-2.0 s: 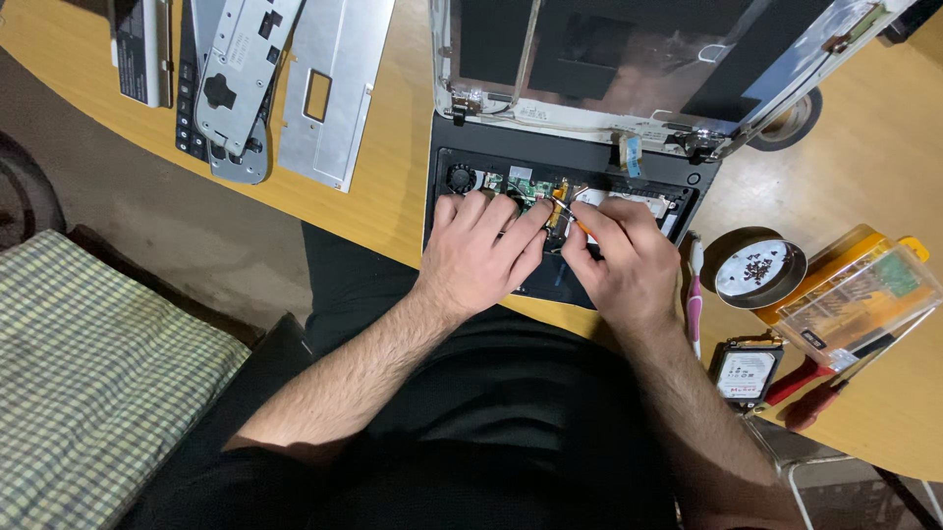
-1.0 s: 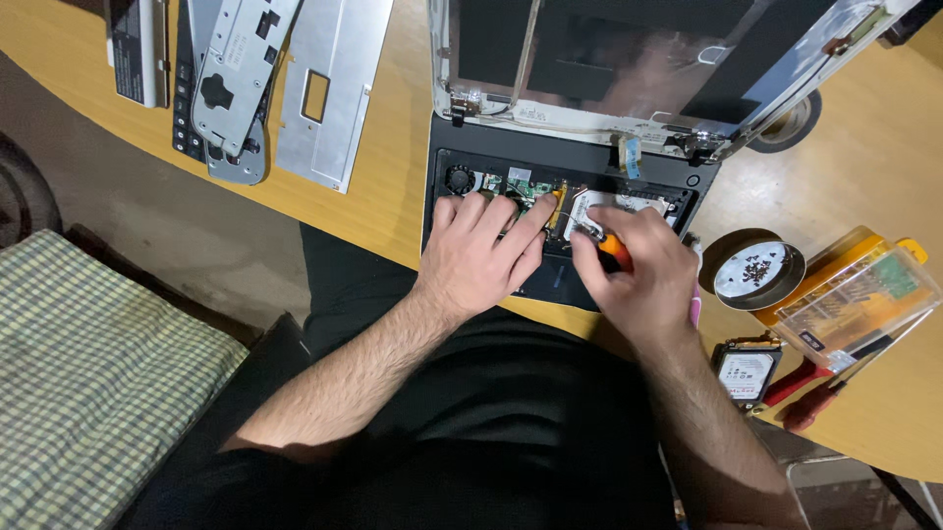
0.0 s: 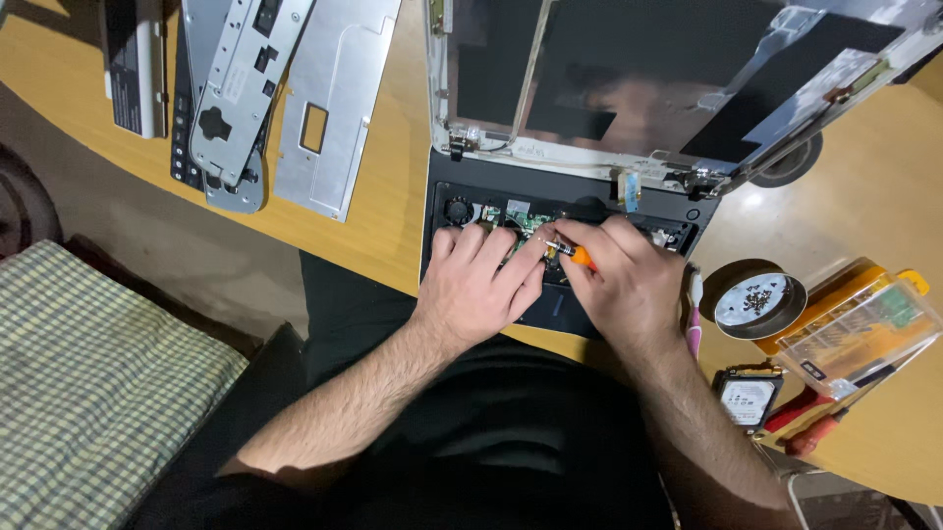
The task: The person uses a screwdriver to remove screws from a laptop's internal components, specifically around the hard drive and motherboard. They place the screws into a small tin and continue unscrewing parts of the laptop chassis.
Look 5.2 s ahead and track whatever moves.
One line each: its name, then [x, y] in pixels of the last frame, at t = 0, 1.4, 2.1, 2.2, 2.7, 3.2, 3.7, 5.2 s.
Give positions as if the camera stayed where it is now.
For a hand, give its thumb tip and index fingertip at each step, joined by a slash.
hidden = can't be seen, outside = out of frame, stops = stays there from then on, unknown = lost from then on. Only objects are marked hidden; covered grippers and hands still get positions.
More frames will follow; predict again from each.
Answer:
orange-red precision screwdriver: [579, 255] [615, 258] [625, 242] [623, 240] [610, 237] [612, 238] [611, 240] [618, 321]
left hand: [542, 265]/[552, 227] [541, 261]/[554, 231] [545, 263]/[552, 234] [544, 261]/[552, 234] [544, 260]/[554, 234] [544, 260]/[551, 235] [543, 260]/[551, 232] [481, 321]/[461, 339]
right hand: [568, 245]/[562, 229] [606, 263]/[621, 249] [578, 236]/[621, 230] [578, 232]/[638, 228] [567, 228]/[623, 229] [567, 230]/[622, 231] [568, 229]/[620, 231] [580, 319]/[579, 298]

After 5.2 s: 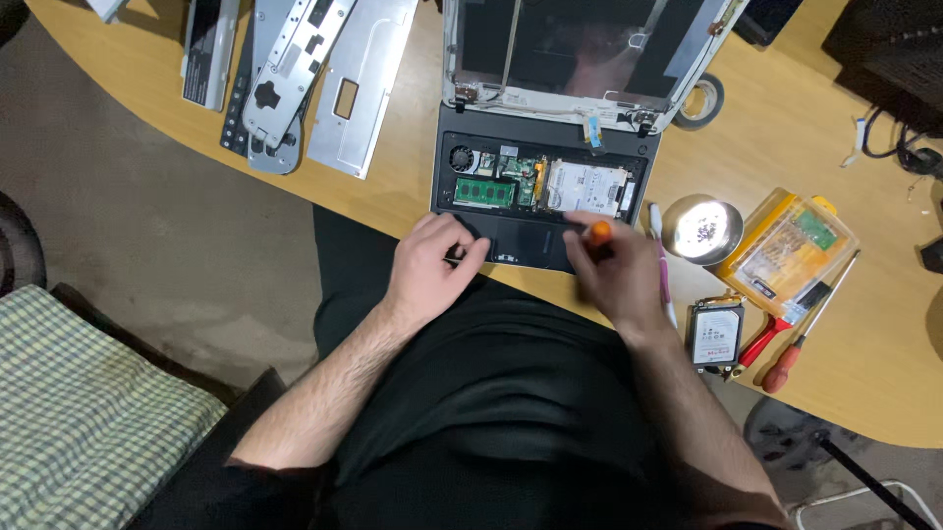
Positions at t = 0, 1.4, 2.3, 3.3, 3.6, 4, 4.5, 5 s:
orange-red precision screwdriver: [595, 231] [573, 221] [579, 325] [638, 297] [685, 312] [644, 301] [598, 242] [570, 209]
small white-labelled wireless card: hidden hidden [656, 295] [622, 280] [629, 298] [591, 278] [542, 228] [527, 196]
left hand: [484, 239]/[468, 257] [527, 215]/[522, 168] [561, 302]/[574, 276] [557, 291]/[562, 279] [585, 307]/[592, 294] [575, 282]/[581, 289] [525, 240]/[529, 240] [523, 217]/[502, 201]
right hand: [565, 236]/[562, 217] [568, 205]/[573, 174] [588, 315]/[567, 303] [626, 295]/[629, 275] [633, 304]/[647, 293] [585, 295]/[600, 265] [553, 242]/[557, 216] [540, 203]/[541, 185]

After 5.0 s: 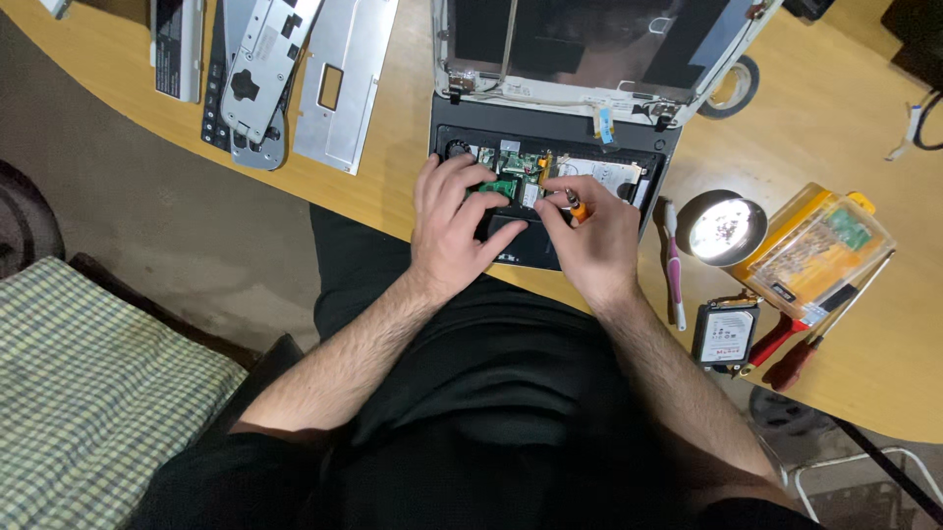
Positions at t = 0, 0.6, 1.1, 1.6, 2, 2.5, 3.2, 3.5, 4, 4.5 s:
orange-red precision screwdriver: [578, 208] [574, 201] [569, 197] [587, 229] [590, 277] [626, 333] [771, 275] [766, 268] [765, 268] [799, 284]
left hand: [525, 219]/[502, 202] [524, 219]/[503, 198] [524, 222]/[505, 196] [525, 219]/[521, 196] [527, 225]/[540, 198] [545, 239]/[548, 201] [549, 233]/[548, 200] stops
right hand: [544, 201]/[546, 181] [540, 196]/[547, 178] [535, 194]/[543, 178] [545, 213]/[561, 218] [562, 262]/[567, 262] [615, 335]/[634, 308] [755, 269]/[783, 270] [751, 260]/[787, 271] [751, 261]/[786, 270] [790, 278]/[795, 275]

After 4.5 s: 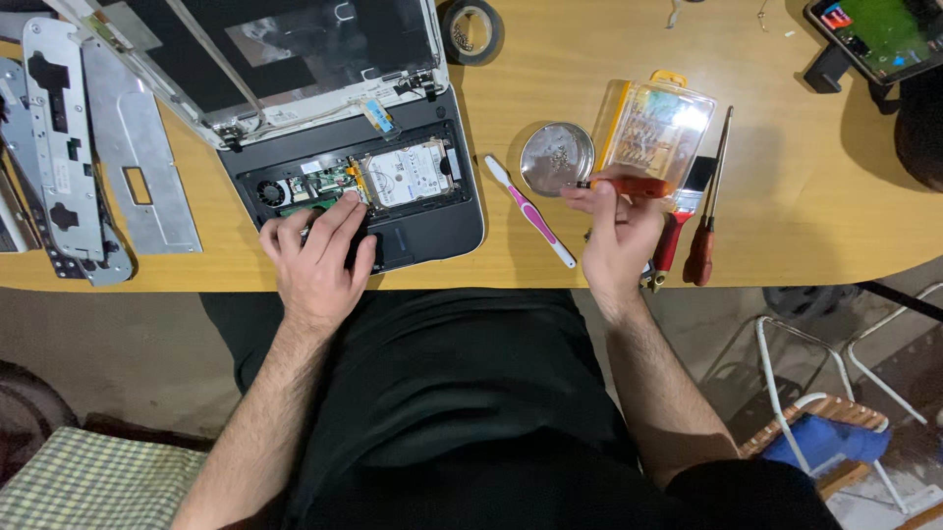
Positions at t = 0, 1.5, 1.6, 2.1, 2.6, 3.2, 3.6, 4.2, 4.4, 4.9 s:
orange-red precision screwdriver: [619, 185] [626, 180] [625, 179] [618, 155] [615, 156] [630, 204] [585, 230] [602, 213] [604, 200] [584, 207]
right hand: [607, 184]/[613, 178] [610, 177]/[638, 174] [606, 176]/[634, 174] [600, 150]/[628, 148] [592, 146]/[621, 146] [610, 192]/[627, 189] [567, 243]/[573, 230] [589, 206]/[587, 190] [585, 193]/[596, 189] [570, 198]/[576, 191]

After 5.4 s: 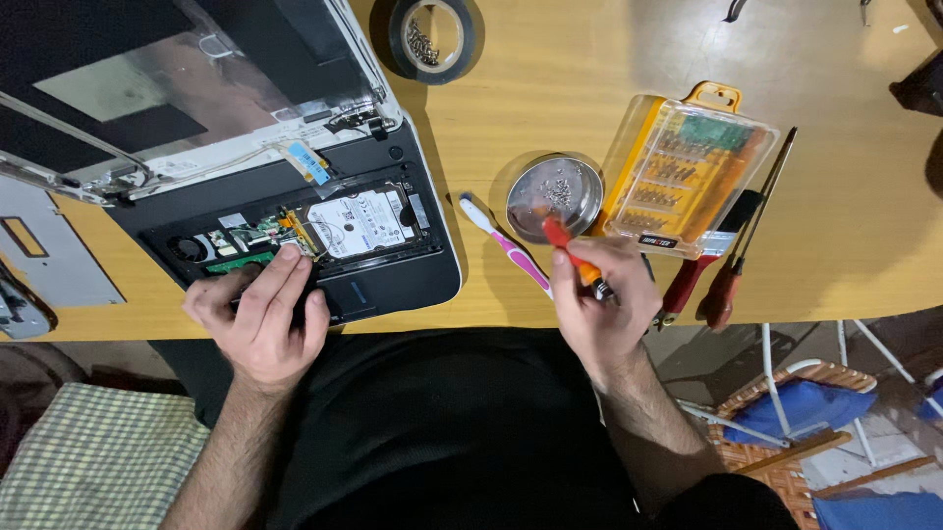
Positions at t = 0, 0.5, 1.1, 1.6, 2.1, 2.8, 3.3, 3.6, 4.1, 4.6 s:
orange-red precision screwdriver: [582, 265] [586, 254] [575, 250] [584, 263] [598, 269] [586, 265] [614, 311] [646, 293] [597, 278] [575, 265]
right hand: [556, 250]/[567, 248] [561, 235]/[569, 233] [557, 234]/[562, 231] [563, 247]/[575, 247] [582, 256]/[587, 255] [571, 257]/[576, 252] [641, 299]/[616, 286] [613, 289]/[599, 271] [566, 258]/[588, 260] [548, 241]/[567, 242]

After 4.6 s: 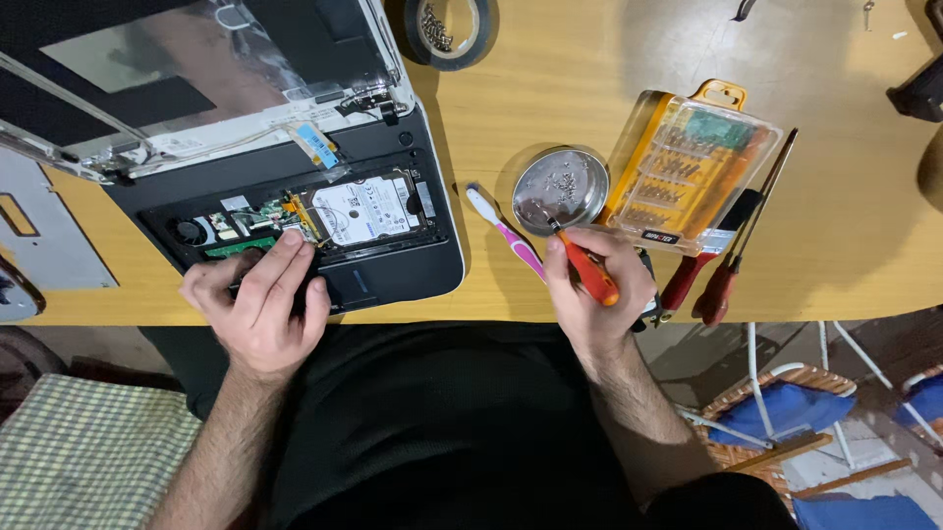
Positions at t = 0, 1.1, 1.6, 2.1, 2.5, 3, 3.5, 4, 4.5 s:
orange-red precision screwdriver: [578, 259] [468, 354] [433, 367] [418, 501] outside [399, 521] [431, 410] [370, 296] [340, 268]
left hand: [317, 279]/[314, 249] [344, 408]/[321, 372] [311, 501]/[303, 498] [321, 467]/[308, 470] [331, 462]/[314, 468] [332, 457]/[322, 461] [305, 360]/[285, 352] [304, 314]/[278, 268] [297, 320]/[274, 269]
right hand: [552, 234]/[571, 236] [462, 323]/[456, 337] [424, 347]/[430, 366] [373, 486]/[397, 475] [346, 520]/[362, 508] [348, 510]/[365, 500] [393, 395]/[409, 394] [334, 293]/[380, 267] [317, 263]/[331, 252]

